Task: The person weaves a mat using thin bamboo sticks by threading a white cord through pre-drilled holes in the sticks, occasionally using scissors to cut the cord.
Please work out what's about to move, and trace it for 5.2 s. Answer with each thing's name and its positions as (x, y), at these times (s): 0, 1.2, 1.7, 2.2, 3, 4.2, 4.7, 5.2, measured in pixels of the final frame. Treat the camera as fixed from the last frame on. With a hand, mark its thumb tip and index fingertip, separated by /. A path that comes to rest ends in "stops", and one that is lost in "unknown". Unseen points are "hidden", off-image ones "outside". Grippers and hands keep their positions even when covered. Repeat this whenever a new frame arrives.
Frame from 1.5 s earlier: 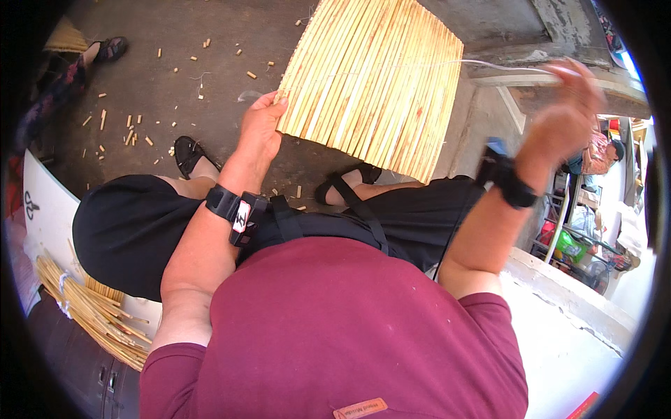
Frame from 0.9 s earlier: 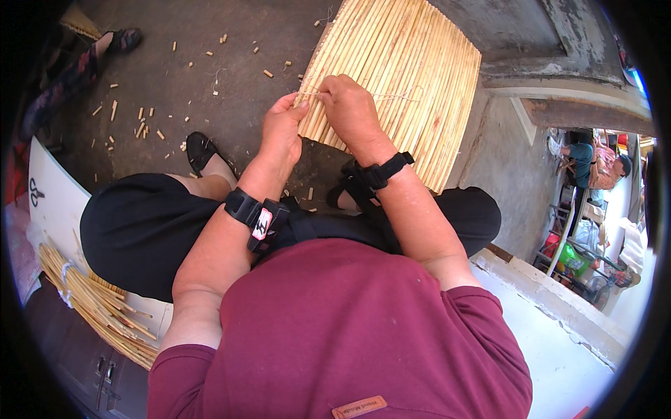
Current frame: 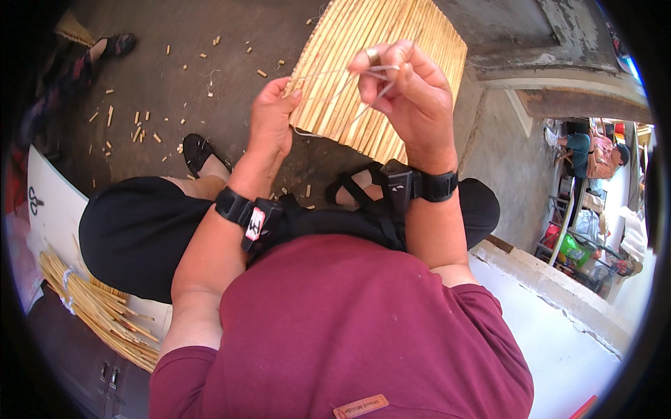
bamboo stick mat: (369, 68) (385, 128) (390, 116) (397, 108) (385, 110) stops
white cord: (362, 89) (400, 202) (429, 200) (358, 118) (335, 155) (329, 157) stops
metal sewing needle: hidden (430, 238) (390, 165) (357, 114) (333, 116) stops
left hand: (299, 88)/(299, 78) (301, 129)/(301, 107) (320, 102)/(324, 85) (311, 104)/(316, 83) (313, 94)/(318, 78) (315, 96)/(317, 82) unknown
right hand: (399, 62)/(388, 68) (447, 238)/(436, 239) (448, 214)/(446, 219) (368, 137)/(367, 135) (338, 136)/(333, 105) stops

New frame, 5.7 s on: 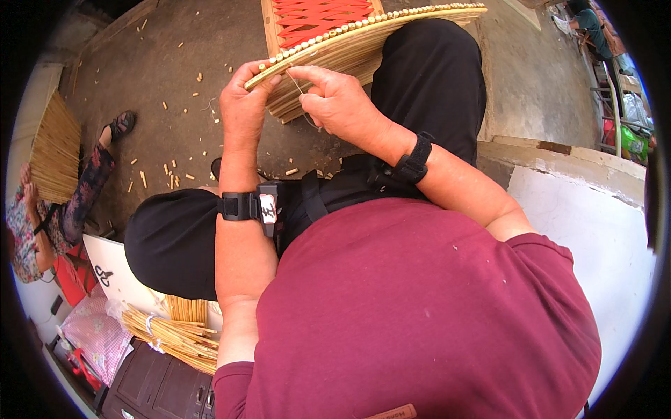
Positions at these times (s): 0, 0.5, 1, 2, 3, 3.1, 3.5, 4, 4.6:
bamboo stick mat: (351, 52) (349, 56) (348, 55) (352, 52) (306, 116) (306, 117) (299, 114) (337, 106) (314, 123)
white cord: (312, 123) (306, 128) (306, 126) (303, 127) (278, 136) (278, 136) (272, 110) (293, 71) (300, 111)
metal sewing needle: (296, 83) (298, 84) (295, 82) hidden hidden hidden (268, 102) hidden hidden
left hand: (277, 75)/(273, 63) (282, 79)/(278, 69) (284, 80)/(279, 70) (286, 87)/(283, 72) (266, 137)/(266, 114) (266, 140)/(265, 116) (267, 139)/(271, 116) (270, 151)/(275, 121) (266, 152)/(273, 119)
right hand: (304, 97)/(288, 72) (306, 96)/(295, 89) (303, 90)/(293, 89) (299, 77)/(294, 82) (271, 107)/(279, 110) (270, 111)/(277, 112) (265, 94)/(270, 91) outside (279, 106)/(278, 107)

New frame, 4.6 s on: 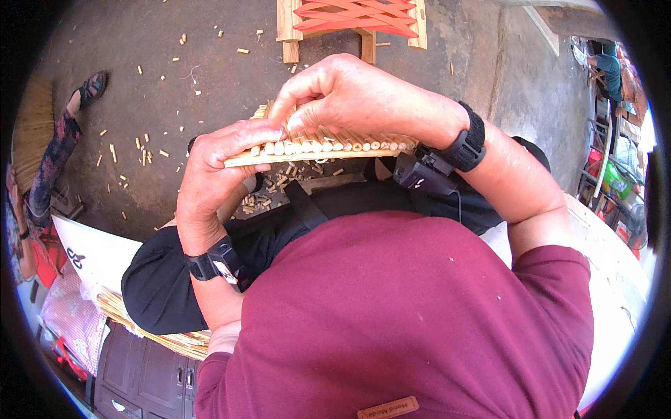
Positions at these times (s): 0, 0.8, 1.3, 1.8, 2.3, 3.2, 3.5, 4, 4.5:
bamboo stick mat: (330, 147) (350, 129) (349, 132) (352, 135) (355, 128) (352, 121) (344, 120) (338, 122) (370, 131)
white cord: (320, 136) (293, 79) (284, 119) (272, 164) (282, 125) (294, 75) (293, 88) (292, 105) (317, 81)
metal sewing needle: hidden hidden (274, 99) (270, 99) (267, 99) (253, 75) (246, 63) hidden hidden
left hand: (268, 172)/(281, 134) (267, 165)/(280, 128) (269, 166)/(282, 130) (270, 166)/(281, 126) (271, 161)/(282, 123) (271, 156)/(278, 121) (271, 156)/(278, 124) (278, 151)/(292, 121) (282, 195)/(259, 166)
right hand: (293, 126)/(291, 123) (338, 26)/(333, 23) (301, 97)/(291, 99) (298, 129)/(311, 129) (293, 111)/(292, 115) (312, 45)/(322, 41) (252, 48)/(291, 76) (228, 62)/(264, 72) (335, 53)/(348, 60)

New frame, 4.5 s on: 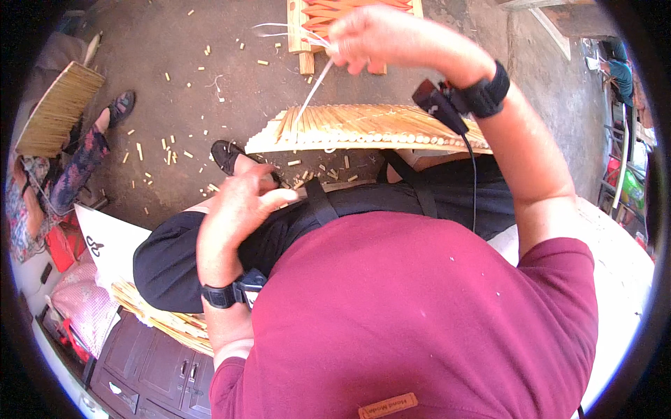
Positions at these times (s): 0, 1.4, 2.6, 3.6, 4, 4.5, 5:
bamboo stick mat: (367, 128) hidden (274, 81) (297, 86) (304, 87) (308, 88) (300, 86)
white cord: (317, 84) (494, 299) (423, 69) (343, 31) (356, 45) (351, 40) (347, 38)
right hand: (331, 59)/(344, 64) (612, 186)/(609, 181) (451, 26)/(435, 26) (360, 38)/(349, 23) (366, 36)/(359, 32) (366, 47)/(352, 35) (366, 41)/(363, 41)

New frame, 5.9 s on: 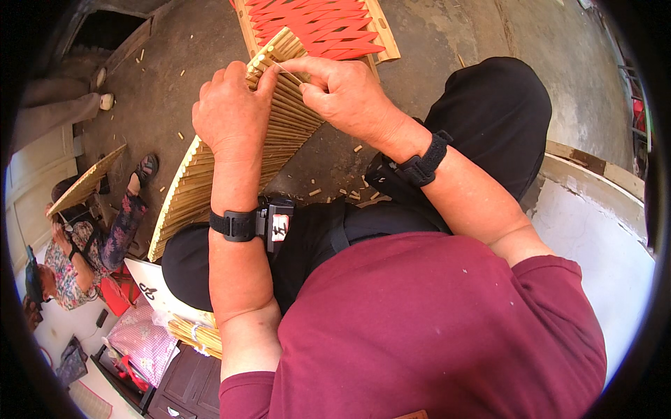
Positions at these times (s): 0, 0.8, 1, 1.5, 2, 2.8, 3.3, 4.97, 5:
bamboo stick mat: (267, 141) (267, 142) (274, 141) (247, 151) (232, 175) (233, 175) (234, 177) (170, 243) (171, 227)
metal sewing needle: (290, 73) (289, 77) (289, 77) (286, 83) (307, 93) (304, 97) hidden hidden hidden
left hand: (273, 71)/(242, 83) (270, 74)/(242, 83) (273, 78)/(245, 86) (273, 84)/(246, 91) (292, 96)/(266, 102) (297, 98)/(272, 104) (297, 98)/(274, 107) (190, 329)/(186, 337) (181, 318)/(170, 328)
right hand: (307, 87)/(290, 71) (303, 86)/(284, 73) (301, 86)/(284, 74) (298, 94)/(283, 82) (319, 104)/(317, 112) (316, 105)/(306, 111) (302, 91)/(304, 101) (256, 236)/(213, 212) (263, 219)/(219, 191)

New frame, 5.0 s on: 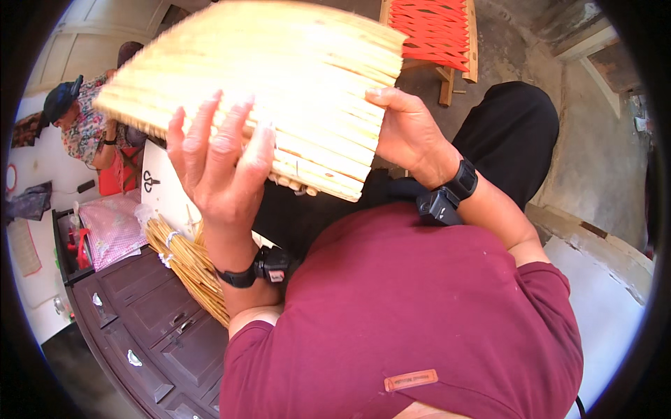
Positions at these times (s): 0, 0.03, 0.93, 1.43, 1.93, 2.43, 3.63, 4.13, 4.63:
bamboo stick mat: (273, 84) (282, 76) (441, 43) (441, 43) (440, 40) (435, 46) (429, 48) (437, 54) (438, 57)
left hand: (262, 123)/(264, 116) (259, 114)/(257, 101) (374, 103)/(369, 87) (316, 108)/(313, 105) (376, 81)/(381, 78) (356, 80)/(360, 72) (338, 72)/(346, 70) (336, 63)/(347, 60) (337, 74)/(347, 69)
right hand: (372, 90)/(336, 75) (382, 85)/(349, 67) (391, 132)/(385, 137) (400, 130)/(400, 133) (408, 128)/(406, 131) (478, 75)/(482, 61) (339, 65)/(339, 62) (337, 60)/(339, 53) (340, 68)/(341, 68)

